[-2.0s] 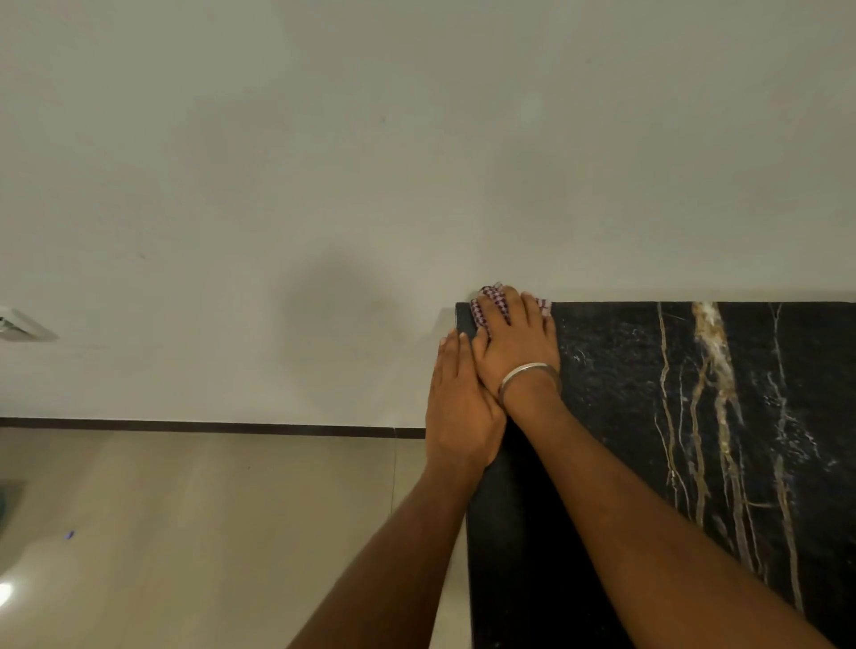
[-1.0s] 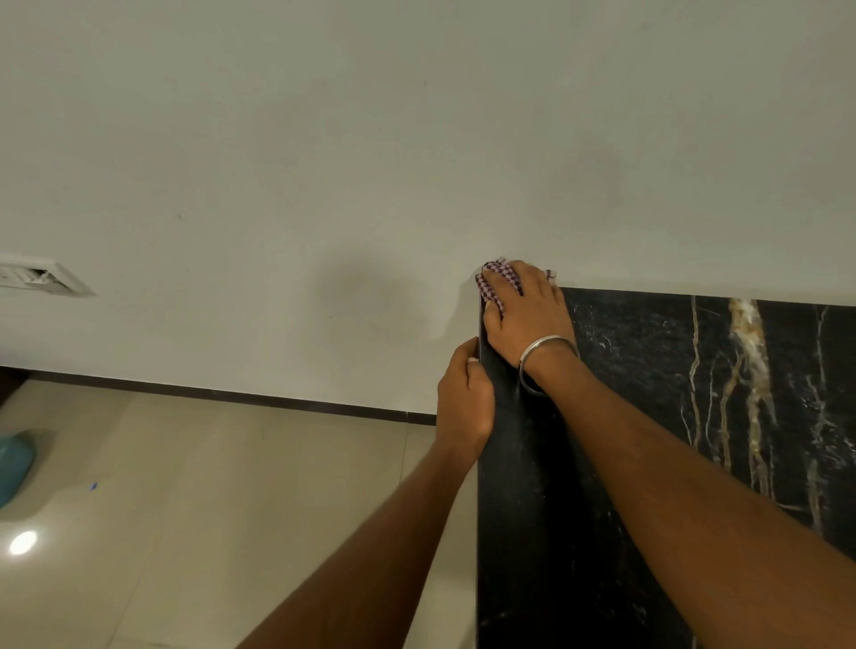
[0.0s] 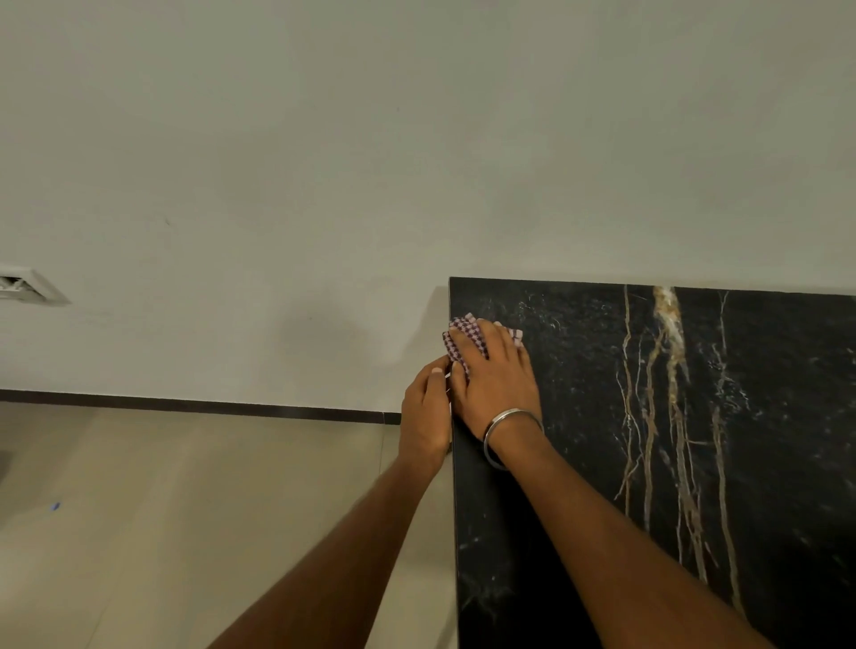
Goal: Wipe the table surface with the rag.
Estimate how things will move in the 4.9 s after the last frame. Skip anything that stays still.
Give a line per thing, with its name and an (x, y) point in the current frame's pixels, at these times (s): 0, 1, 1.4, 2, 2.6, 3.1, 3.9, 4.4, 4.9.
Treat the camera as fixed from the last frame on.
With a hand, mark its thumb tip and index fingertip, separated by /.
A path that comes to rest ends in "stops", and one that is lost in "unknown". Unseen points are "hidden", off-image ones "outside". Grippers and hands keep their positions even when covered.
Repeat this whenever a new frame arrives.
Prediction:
purple checkered rag: (477, 343) (478, 400) (479, 416) (484, 463) (495, 542) (506, 628) outside outside outside
left hand: (439, 367)/(462, 356) (436, 419)/(471, 422) (436, 433)/(471, 437) (450, 480)/(467, 478) (441, 550)/(479, 553) (445, 639)/(486, 640) outside outside outside
right hand: (465, 359)/(470, 324) (453, 422)/(457, 381) (454, 440)/(458, 397) (453, 504)/(459, 442) (460, 584)/(465, 512) outside/(472, 586) outside outside outside

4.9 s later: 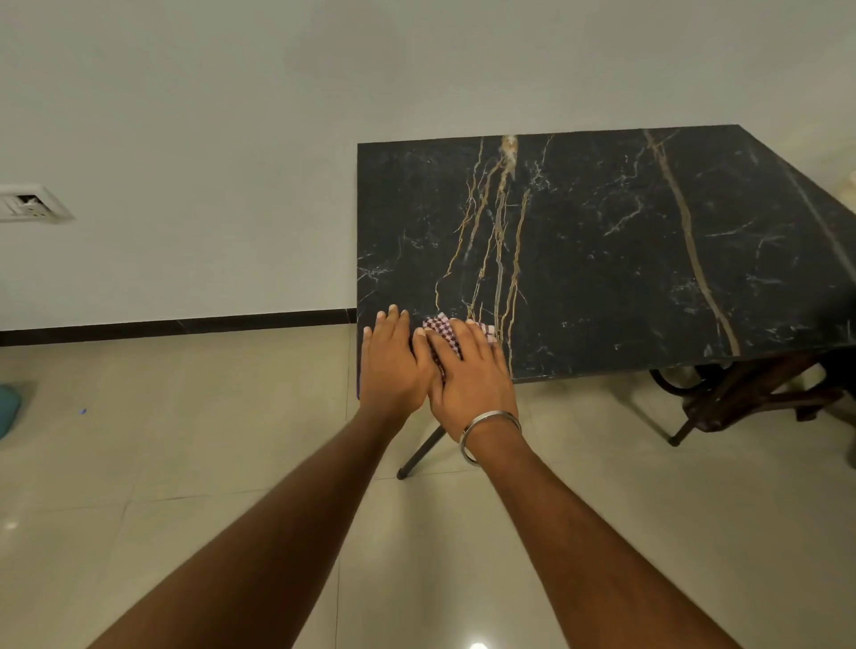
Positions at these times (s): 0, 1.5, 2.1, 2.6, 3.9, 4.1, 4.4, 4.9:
purple checkered rag: (453, 341) (640, 320) (702, 310) (758, 290) outside outside outside outside
left hand: (418, 329)/(403, 308) (639, 324)/(614, 290) (689, 327)/(674, 281) (748, 322)/(723, 268) outside outside outside outside
right hand: (428, 362)/(433, 320) (626, 343)/(623, 308) (691, 327)/(681, 296) (746, 306)/(734, 276) outside/(851, 273) outside outside outside

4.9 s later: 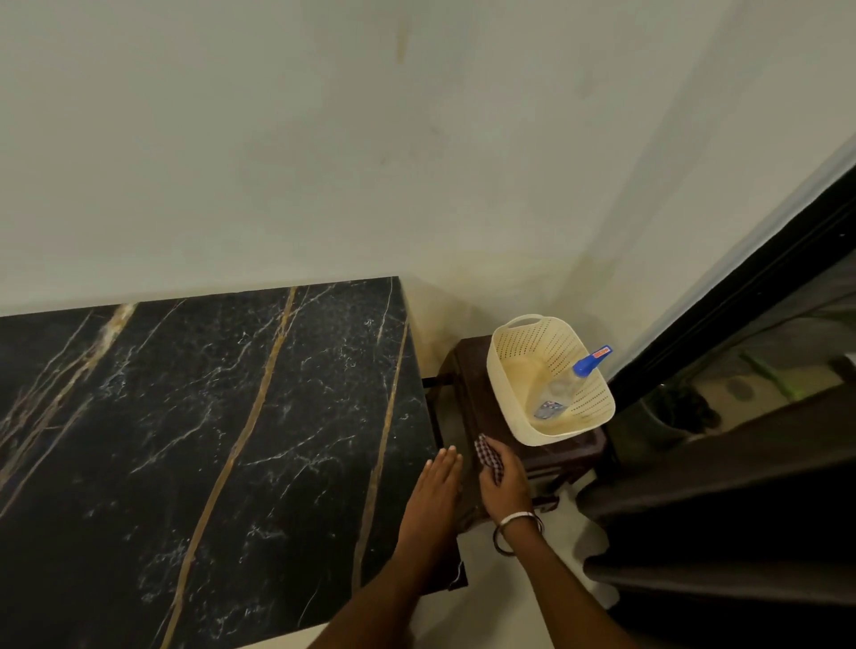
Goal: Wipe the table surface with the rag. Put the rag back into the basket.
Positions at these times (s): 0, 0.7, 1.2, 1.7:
purple checkered rag: (488, 459) (521, 423) (551, 380) (561, 317)
left hand: (475, 496)/(464, 446) (535, 427)/(520, 416) (546, 377)/(543, 364) (544, 315)/(542, 311)
right hand: (485, 471)/(484, 441) (535, 423)/(518, 402) (565, 362)/(557, 348) (573, 299)/(577, 293)

